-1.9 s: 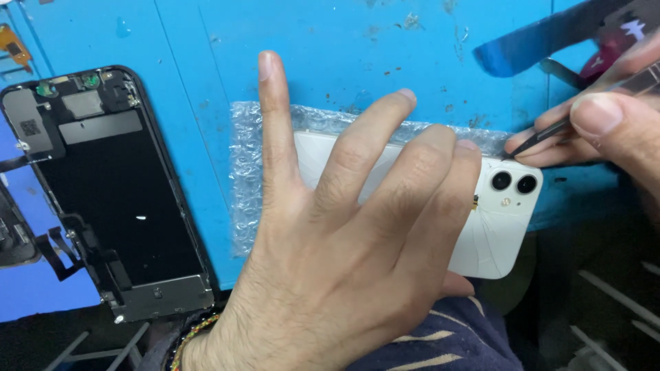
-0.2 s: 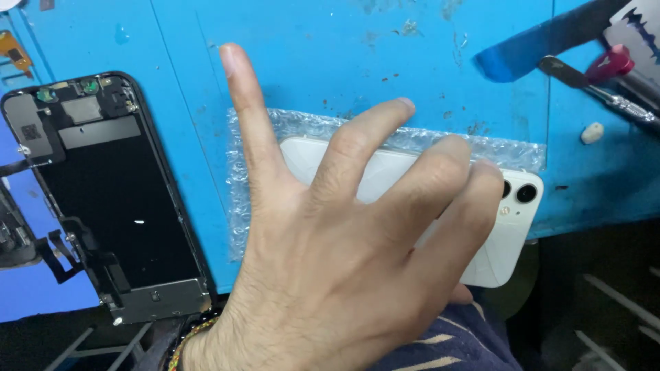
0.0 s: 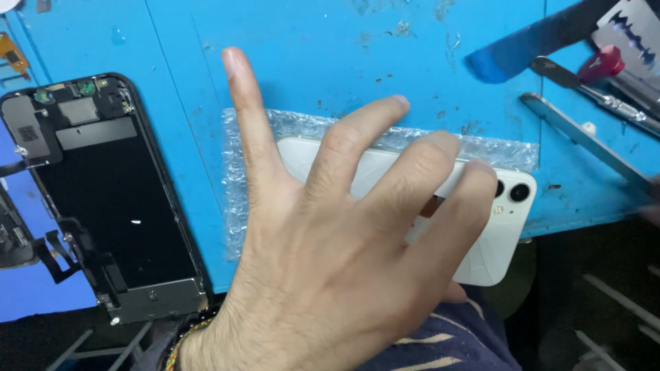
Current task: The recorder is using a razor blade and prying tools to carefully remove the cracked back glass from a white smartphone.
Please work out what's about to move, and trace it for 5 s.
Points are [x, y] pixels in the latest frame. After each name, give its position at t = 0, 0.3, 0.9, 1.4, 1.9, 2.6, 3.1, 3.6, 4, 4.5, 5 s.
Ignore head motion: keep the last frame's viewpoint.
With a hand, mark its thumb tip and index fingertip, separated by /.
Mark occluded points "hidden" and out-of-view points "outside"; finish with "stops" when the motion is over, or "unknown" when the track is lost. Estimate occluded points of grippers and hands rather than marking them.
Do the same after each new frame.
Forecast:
small white glass shard: hidden hidden hidden [505, 173] [501, 168] [559, 65] [557, 84] [555, 102] [552, 113] outside hidden
left hand: [454, 210]/[478, 172] [459, 272]/[488, 186] [436, 212]/[446, 193] [435, 210]/[441, 193] [424, 204]/[435, 190] [468, 310]/[421, 155] [460, 327]/[431, 155] [451, 332]/[424, 182] outside/[447, 342] [460, 337]/[487, 322] [484, 330]/[520, 326]

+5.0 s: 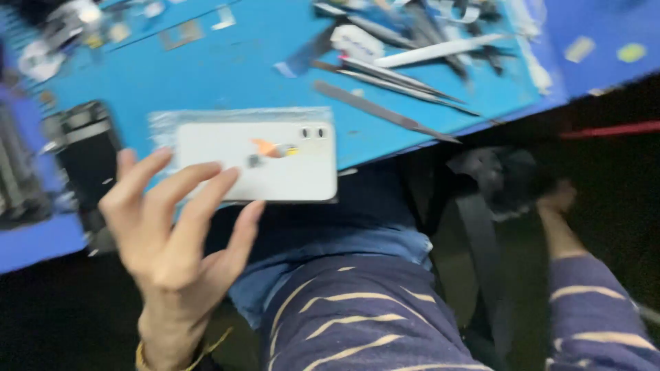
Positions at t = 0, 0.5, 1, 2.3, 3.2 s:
silver scalpel handle: [438, 50] [438, 50] [438, 50] [482, 41] [479, 35]
left hand: [255, 202]/[232, 173] [267, 211]/[210, 124] [249, 172]/[212, 104] [272, 181]/[242, 123] [265, 179]/[236, 119]
right hand: [514, 174]/[522, 167] [535, 151]/[538, 141] [441, 104]/[443, 88] [492, 43]/[499, 16] [405, 112]/[400, 80]

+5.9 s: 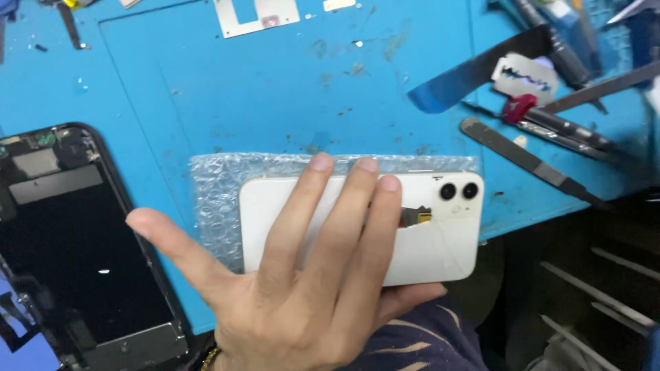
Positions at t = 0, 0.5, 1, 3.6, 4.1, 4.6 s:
dark fine-tipped tweezers: hidden hidden [553, 175] hidden hidden [525, 138]
left hand: [441, 284]/[385, 190] [455, 323]/[382, 209] [425, 275]/[372, 169] [387, 229]/[358, 161] [381, 220]/[356, 159] [382, 221]/[362, 159]

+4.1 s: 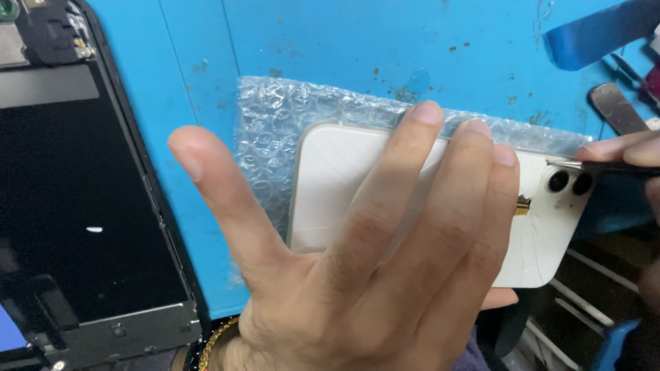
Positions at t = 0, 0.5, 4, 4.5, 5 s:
left hand: [495, 272]/[485, 179] [493, 272]/[488, 178] [637, 275]/[585, 97] [629, 273]/[585, 94] outside/[579, 97]

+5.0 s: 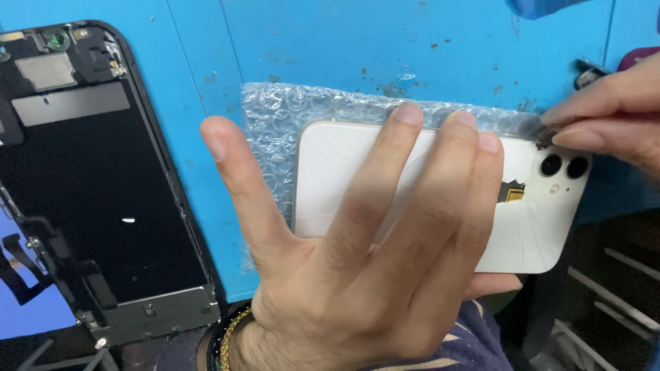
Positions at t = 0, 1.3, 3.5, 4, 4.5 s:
small dark razor blade piece: [546, 134] [550, 146] hidden hidden [533, 127]
left hand: [524, 289]/[467, 148] [512, 281]/[470, 148] [499, 277]/[457, 142] [482, 274]/[452, 149] [502, 283]/[459, 145]
right hand: [561, 136]/[547, 122] [550, 133]/[561, 128] unknown

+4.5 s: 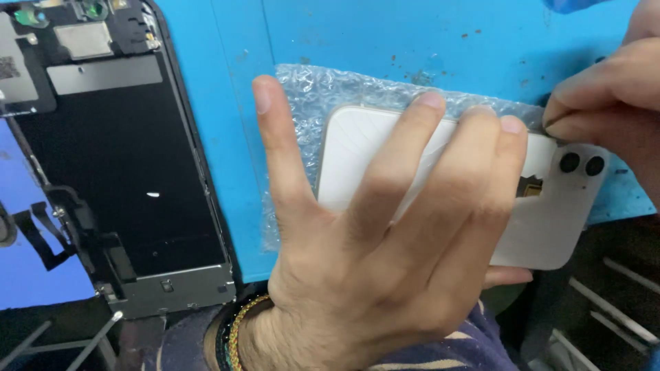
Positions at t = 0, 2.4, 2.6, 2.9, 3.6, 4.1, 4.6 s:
small dark razor blade piece: [550, 134] hidden [549, 146] [546, 149] [550, 151] [549, 152] [549, 157]
left hand: [525, 277]/[488, 141] [552, 279]/[495, 138] [553, 283]/[499, 145] [552, 275]/[494, 143] [543, 286]/[497, 142] [543, 294]/[488, 154] [547, 299]/[503, 154]

